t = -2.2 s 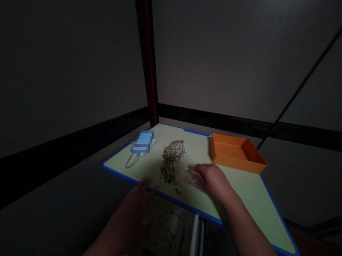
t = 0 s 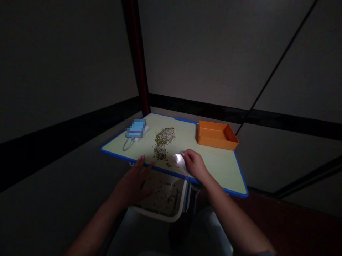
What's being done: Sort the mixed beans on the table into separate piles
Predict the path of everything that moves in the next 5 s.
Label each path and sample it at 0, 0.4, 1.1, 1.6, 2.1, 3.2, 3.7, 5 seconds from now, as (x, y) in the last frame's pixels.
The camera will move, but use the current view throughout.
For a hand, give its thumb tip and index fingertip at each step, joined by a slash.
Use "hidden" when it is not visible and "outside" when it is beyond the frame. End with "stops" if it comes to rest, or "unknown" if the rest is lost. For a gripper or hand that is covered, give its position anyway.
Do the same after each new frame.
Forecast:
clear pink plastic protractor: (180, 161) (173, 159) (173, 159) (168, 161) (166, 164) (166, 165) (166, 165) (176, 155)
left hand: (151, 189)/(152, 164) (151, 188)/(153, 163) (156, 187)/(152, 161) (156, 187)/(152, 161) (157, 187)/(152, 161) (156, 188)/(152, 161) (156, 187)/(152, 161) (145, 197)/(150, 165)
right hand: (183, 153)/(183, 159) (175, 153)/(174, 154) (175, 153)/(176, 154) (172, 156)/(172, 155) (171, 158)/(171, 158) (171, 157)/(170, 159) (170, 159)/(170, 161) (180, 148)/(180, 151)

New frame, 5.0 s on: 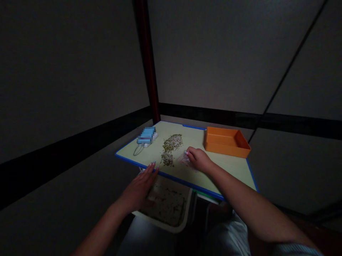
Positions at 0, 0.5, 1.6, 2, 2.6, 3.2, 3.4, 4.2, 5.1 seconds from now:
clear pink plastic protractor: (183, 160) (184, 157) (183, 166) (179, 166) (189, 171) (189, 171) (189, 171) (184, 172) (185, 168)
white plastic tub: (164, 203) (164, 203) (164, 203) (164, 203) (161, 206) stops
left hand: (152, 201)/(158, 169) (148, 196)/(157, 168) (151, 196)/(158, 170) (153, 202)/(159, 171) (154, 201)/(158, 171) (152, 193)/(154, 168) (154, 180)/(152, 162) (153, 183)/(153, 164) (157, 185)/(153, 163)
right hand: (187, 152)/(187, 156) (186, 151)/(186, 153) (184, 164)/(185, 162) (179, 168)/(180, 168) (167, 229)/(175, 220) (162, 237)/(173, 240) (162, 240)/(173, 245) (181, 175)/(184, 171) (189, 173)/(187, 160)

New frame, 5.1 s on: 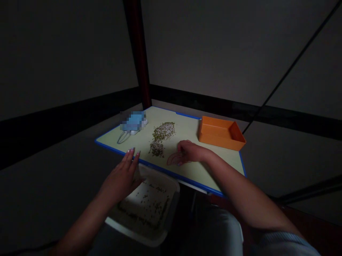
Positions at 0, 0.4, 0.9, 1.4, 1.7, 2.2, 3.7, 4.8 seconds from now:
clear pink plastic protractor: (175, 159) (177, 159) (176, 159) (176, 160) (176, 159) (175, 159) (173, 160) (178, 134)
right hand: (179, 166)/(178, 152) (179, 163)/(178, 152) (180, 166)/(178, 152) (180, 166)/(177, 151) (179, 166)/(178, 152) (180, 167)/(177, 150) (175, 166)/(176, 152) (181, 133)/(182, 132)

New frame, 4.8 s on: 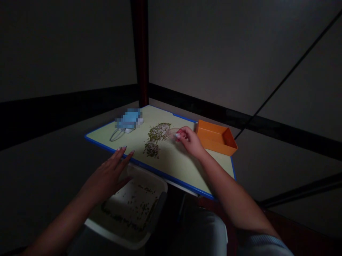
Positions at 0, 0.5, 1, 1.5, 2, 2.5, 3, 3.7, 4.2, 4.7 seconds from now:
clear pink plastic protractor: (174, 135) (184, 142) (169, 140) (152, 146) (153, 147) (154, 149) (156, 152) (158, 146) (162, 145) (161, 148)
right hand: (178, 135)/(179, 134) (189, 144)/(191, 145) (173, 139)/(172, 143) (154, 144)/(153, 144) (154, 150)/(153, 150) (156, 151)/(154, 151) (159, 153)/(157, 154) (163, 144)/(160, 143) (167, 144)/(165, 145) (166, 146)/(164, 147)

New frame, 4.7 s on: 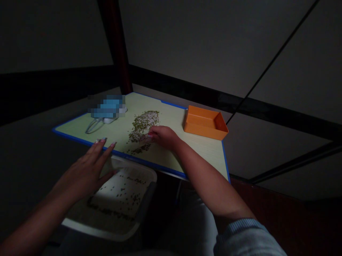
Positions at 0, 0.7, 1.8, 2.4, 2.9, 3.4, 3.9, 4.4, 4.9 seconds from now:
clear pink plastic protractor: (146, 138) (141, 140) (139, 147) (141, 147) (140, 146) (138, 145) (139, 146) stops
right hand: (151, 136)/(150, 137) (149, 138)/(145, 139) (144, 147)/(145, 147) (148, 145)/(148, 145) (145, 143)/(147, 143) (142, 141)/(143, 141) (145, 143)/(145, 144) (145, 142)/(145, 143) (144, 141)/(148, 140)

